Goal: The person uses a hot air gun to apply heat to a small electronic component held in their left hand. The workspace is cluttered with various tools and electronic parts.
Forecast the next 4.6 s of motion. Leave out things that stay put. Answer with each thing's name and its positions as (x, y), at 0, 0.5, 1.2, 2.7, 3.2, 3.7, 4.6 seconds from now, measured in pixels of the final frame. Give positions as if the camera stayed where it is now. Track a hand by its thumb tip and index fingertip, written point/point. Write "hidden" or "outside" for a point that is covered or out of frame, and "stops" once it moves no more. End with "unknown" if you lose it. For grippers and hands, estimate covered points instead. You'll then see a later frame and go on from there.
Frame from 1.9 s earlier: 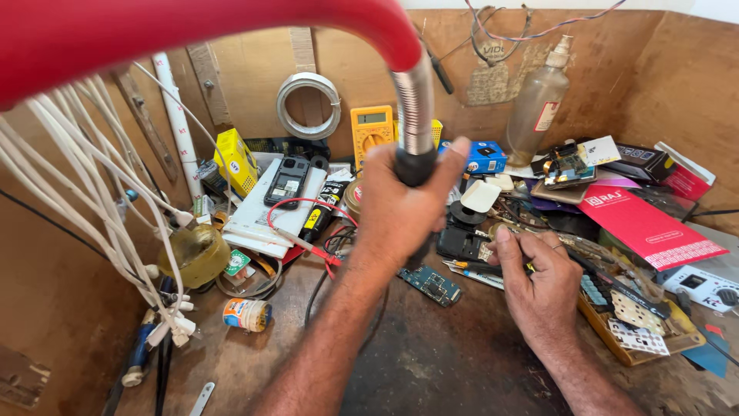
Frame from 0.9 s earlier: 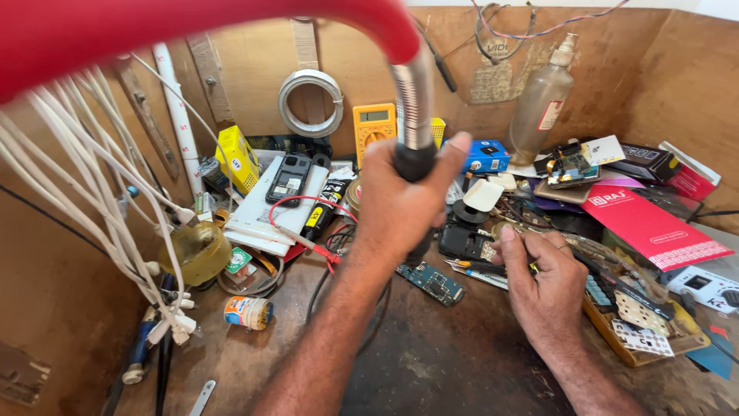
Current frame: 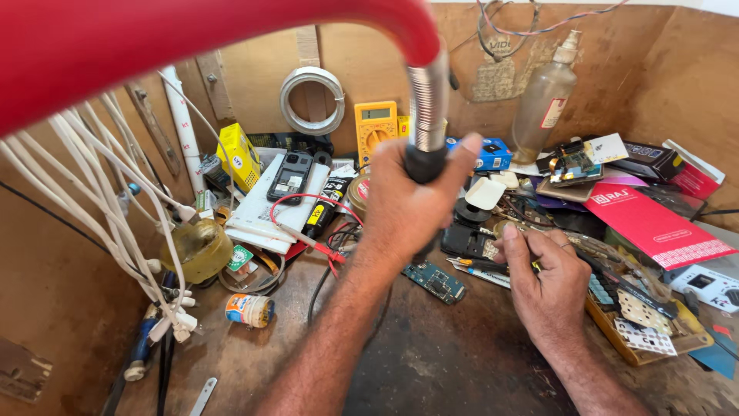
hot air gun with red hose: (424, 165) (420, 164) (427, 168) (423, 162) (416, 163) (408, 155) (412, 157)

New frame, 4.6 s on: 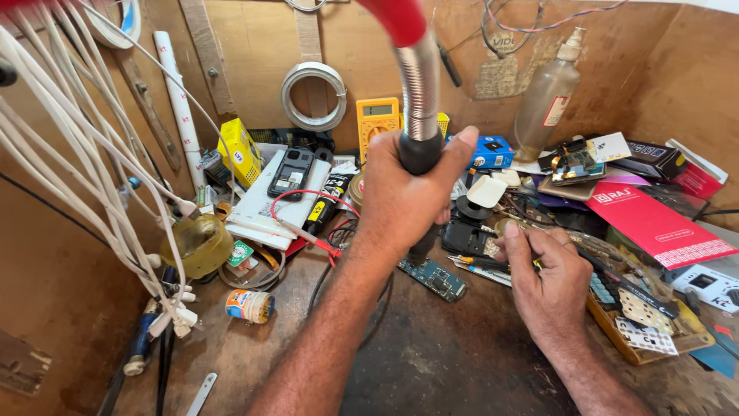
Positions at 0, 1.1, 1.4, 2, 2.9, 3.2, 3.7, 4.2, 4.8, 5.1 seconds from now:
hot air gun with red hose: (420, 155) (436, 163) (428, 159) (430, 159) (432, 161) (435, 162) (415, 155) (432, 161) (439, 165) (437, 167)

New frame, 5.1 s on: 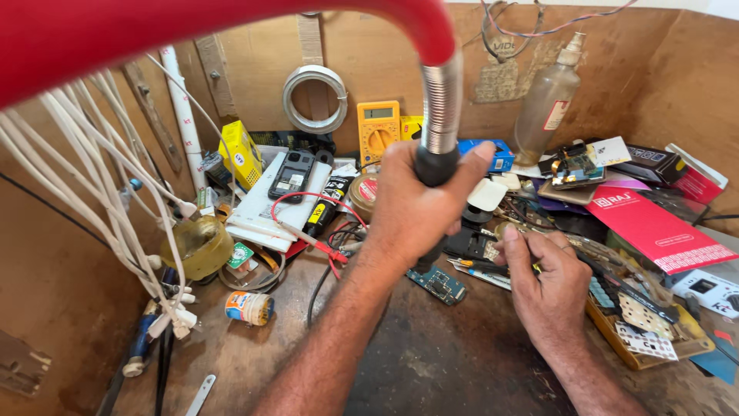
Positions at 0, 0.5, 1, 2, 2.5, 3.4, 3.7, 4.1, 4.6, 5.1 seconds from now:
hot air gun with red hose: (434, 168) (418, 156) (441, 166) (442, 169) (422, 161) (432, 163) (438, 166) (423, 159) (444, 168) (426, 161)

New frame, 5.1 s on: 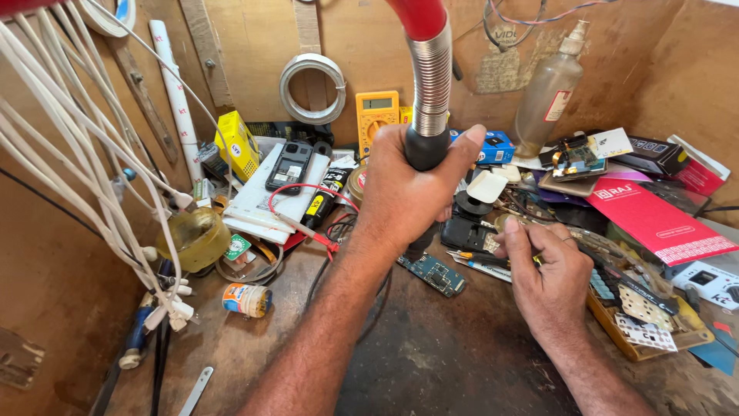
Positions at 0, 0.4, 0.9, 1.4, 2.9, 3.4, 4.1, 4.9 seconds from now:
left hand: (490, 139)/(470, 182) (486, 139)/(461, 183) stops

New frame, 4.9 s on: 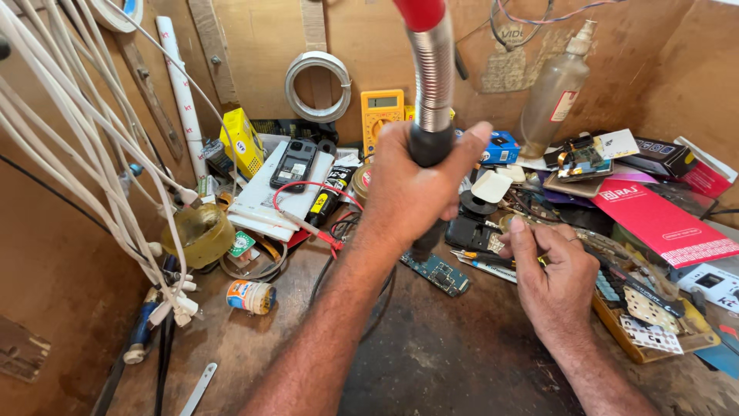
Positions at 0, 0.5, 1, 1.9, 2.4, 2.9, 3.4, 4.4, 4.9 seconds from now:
hot air gun with red hose: (430, 148) (446, 154) (429, 150) (425, 145) (445, 157) (424, 148) (448, 158) (441, 154) (423, 146)

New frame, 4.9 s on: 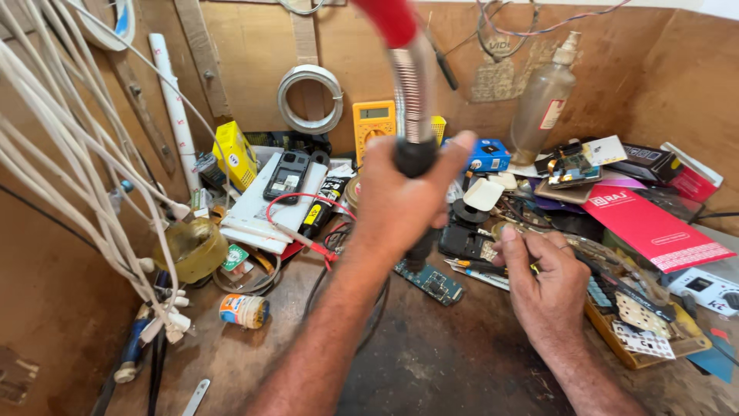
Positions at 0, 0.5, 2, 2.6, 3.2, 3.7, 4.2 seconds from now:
hot air gun with red hose: (415, 158) (445, 171) (420, 159) (411, 154) (421, 156) (434, 163) (415, 155)
left hand: (484, 144)/(455, 194) (510, 146)/(479, 192) (489, 141)/(459, 181) (480, 138)/(453, 181) (494, 138)/(465, 181) (491, 144)/(463, 180) (486, 138)/(457, 181)

